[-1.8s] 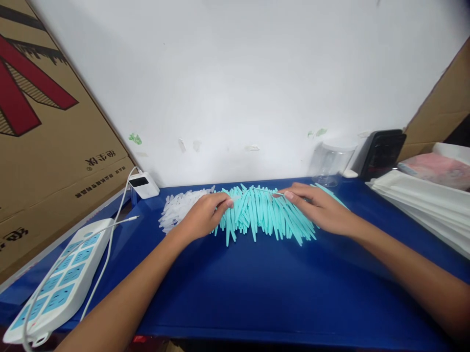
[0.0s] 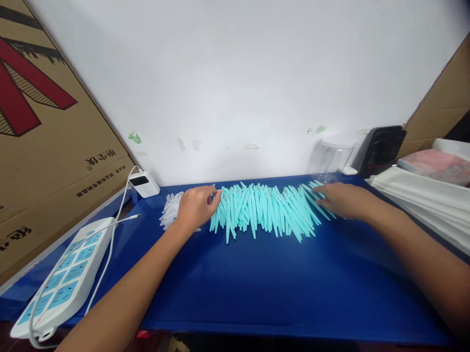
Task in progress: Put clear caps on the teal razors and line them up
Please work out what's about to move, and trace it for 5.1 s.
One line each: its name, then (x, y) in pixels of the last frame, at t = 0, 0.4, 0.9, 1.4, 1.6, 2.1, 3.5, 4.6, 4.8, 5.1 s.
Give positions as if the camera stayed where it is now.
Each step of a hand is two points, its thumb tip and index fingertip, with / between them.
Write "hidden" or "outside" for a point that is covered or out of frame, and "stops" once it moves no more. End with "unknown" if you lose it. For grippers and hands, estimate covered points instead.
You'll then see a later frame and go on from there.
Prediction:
teal razor: hidden hidden (314, 204) (314, 184) (306, 180) (288, 187) (276, 206) hidden hidden hidden
clear cap: hidden hidden hidden hidden hidden (218, 192) (252, 206) hidden hidden hidden
left hand: (221, 192)/(215, 200) (218, 191)/(210, 200) (209, 193)/(203, 198) (211, 209)/(204, 212) (208, 210)/(205, 212) (223, 193)/(223, 194) (246, 206)/(240, 191) (223, 193)/(221, 195) (215, 192)/(212, 193) (210, 203)/(204, 204)
right hand: (319, 200)/(314, 192) (316, 198)/(317, 195) (311, 201)/(323, 210) (311, 189)/(317, 191) (308, 186)/(309, 186) (289, 186)/(288, 190) (280, 204)/(279, 210) (310, 202)/(316, 205) (311, 205)/(324, 212) (310, 199)/(321, 208)

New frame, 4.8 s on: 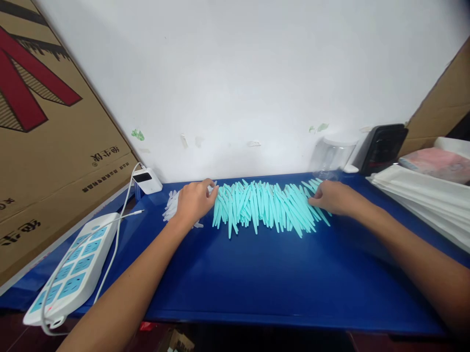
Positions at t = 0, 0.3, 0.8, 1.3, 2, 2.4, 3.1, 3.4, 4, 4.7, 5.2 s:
teal razor: hidden (311, 196) (307, 172) (279, 197) (275, 203) (276, 202) (324, 175) hidden hidden hidden hidden
clear cap: hidden hidden hidden (244, 198) (251, 204) (252, 203) (310, 171) hidden hidden hidden hidden
teal razor: hidden hidden hidden hidden hidden hidden hidden hidden (307, 190) (303, 180) (301, 182)
left hand: (217, 189)/(214, 189) (212, 199)/(205, 200) (213, 199)/(208, 202) (241, 199)/(242, 198) (246, 204)/(247, 204) (247, 202)/(246, 201) (226, 192)/(224, 192) (221, 195)/(217, 197) (213, 195)/(209, 199) (206, 201)/(206, 203) (208, 199)/(203, 201)
right hand: (311, 202)/(324, 208) (310, 196)/(321, 205) (305, 174)/(305, 175) (280, 200)/(278, 202) (278, 203)/(274, 206) (278, 203)/(275, 206) (319, 176)/(315, 176) (315, 194)/(316, 193) (307, 195)/(312, 197) (306, 188)/(307, 187) (305, 189)/(306, 189)

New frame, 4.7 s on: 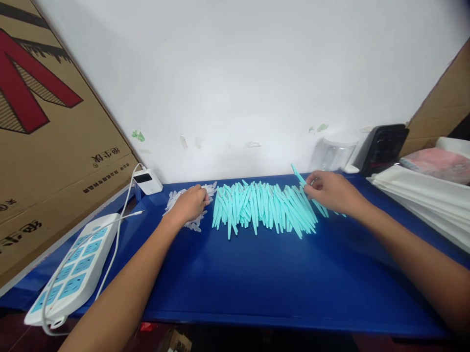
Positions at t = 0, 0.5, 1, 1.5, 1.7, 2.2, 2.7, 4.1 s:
teal razor: (303, 181) (301, 182) (299, 182) (283, 192) (277, 196) (276, 191) (277, 190) (272, 201)
clear cap: hidden hidden hidden (236, 193) (242, 196) (245, 198) (247, 197) (253, 205)
left hand: (206, 201)/(206, 203) (208, 200)/(203, 201) (206, 195)/(204, 198) (235, 195)/(233, 194) (240, 199)/(239, 197) (242, 200)/(243, 201) (242, 199)/(243, 200) (250, 209)/(252, 207)
right hand: (306, 189)/(307, 188) (305, 189)/(306, 190) (304, 189)/(305, 189) (285, 192)/(283, 196) (283, 197)/(277, 198) (284, 193)/(278, 190) (284, 192)/(278, 188) (277, 201)/(269, 197)

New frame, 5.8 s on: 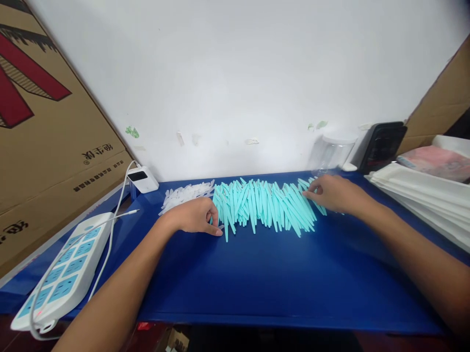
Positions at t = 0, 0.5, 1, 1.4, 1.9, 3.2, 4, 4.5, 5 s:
teal razor: hidden hidden (280, 190) (275, 200) (277, 206) hidden hidden hidden hidden
clear cap: (219, 230) (224, 203) (239, 196) (249, 203) (256, 206) hidden hidden hidden hidden
teal razor: hidden hidden hidden hidden hidden hidden (310, 183) (305, 176) (282, 186)
clear cap: hidden hidden hidden hidden hidden hidden (198, 205) (210, 196) (242, 194)
left hand: (222, 236)/(214, 232) (230, 211)/(222, 211) (238, 200)/(239, 199) (245, 208)/(246, 206) (254, 211)/(254, 208) (202, 185)/(195, 187) (204, 215)/(200, 212) (217, 200)/(211, 201) (239, 197)/(242, 196)

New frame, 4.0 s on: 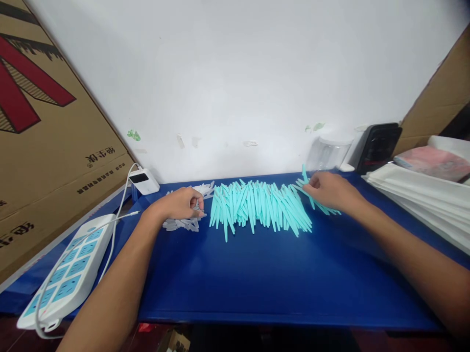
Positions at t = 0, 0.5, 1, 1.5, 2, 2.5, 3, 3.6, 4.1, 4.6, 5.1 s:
teal razor: (308, 184) (302, 177) (280, 186) (272, 200) (284, 188) hidden hidden hidden hidden hidden hidden
clear cap: (198, 205) (210, 197) (241, 195) (247, 202) (264, 184) hidden hidden hidden hidden hidden hidden
teal razor: hidden hidden hidden hidden hidden hidden hidden (309, 177) (304, 179) (297, 178) (266, 204)
clear cap: hidden hidden hidden hidden hidden hidden hidden hidden hidden (208, 191) (235, 197)
left hand: (205, 216)/(201, 213) (217, 201)/(211, 202) (238, 198)/(241, 196) (244, 205)/(246, 207) (238, 197)/(237, 197) (225, 193)/(223, 200) (220, 191)/(216, 197) (210, 204)/(207, 207) (205, 231)/(199, 227) (215, 194)/(208, 198) (235, 191)/(231, 190)
right hand: (305, 188)/(311, 193) (300, 181)/(303, 181) (284, 186)/(277, 195) (275, 200)/(269, 205) (286, 188)/(287, 197) (313, 189)/(322, 195) (298, 202)/(308, 206) (308, 181)/(309, 181) (304, 183)/(306, 183) (298, 183)/(299, 184) (270, 210)/(269, 213)

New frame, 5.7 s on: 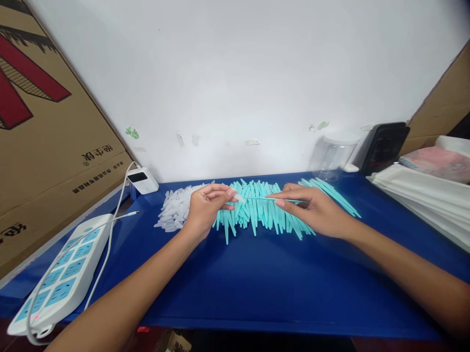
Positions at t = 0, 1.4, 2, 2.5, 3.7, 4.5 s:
teal razor: (275, 198) (331, 181) hidden hidden hidden hidden
teal razor: hidden hidden hidden (313, 195) (279, 201) (278, 199)
left hand: (238, 191)/(231, 191) (228, 193)/(225, 197) (205, 189)/(197, 192) (212, 216)/(202, 215) (245, 208)/(249, 206) (247, 204)/(247, 202)
right hand: (277, 203)/(266, 200) (326, 182)/(321, 183) (305, 206)/(315, 212) (306, 190)/(313, 198) (281, 204)/(274, 206) (281, 200)/(271, 199)

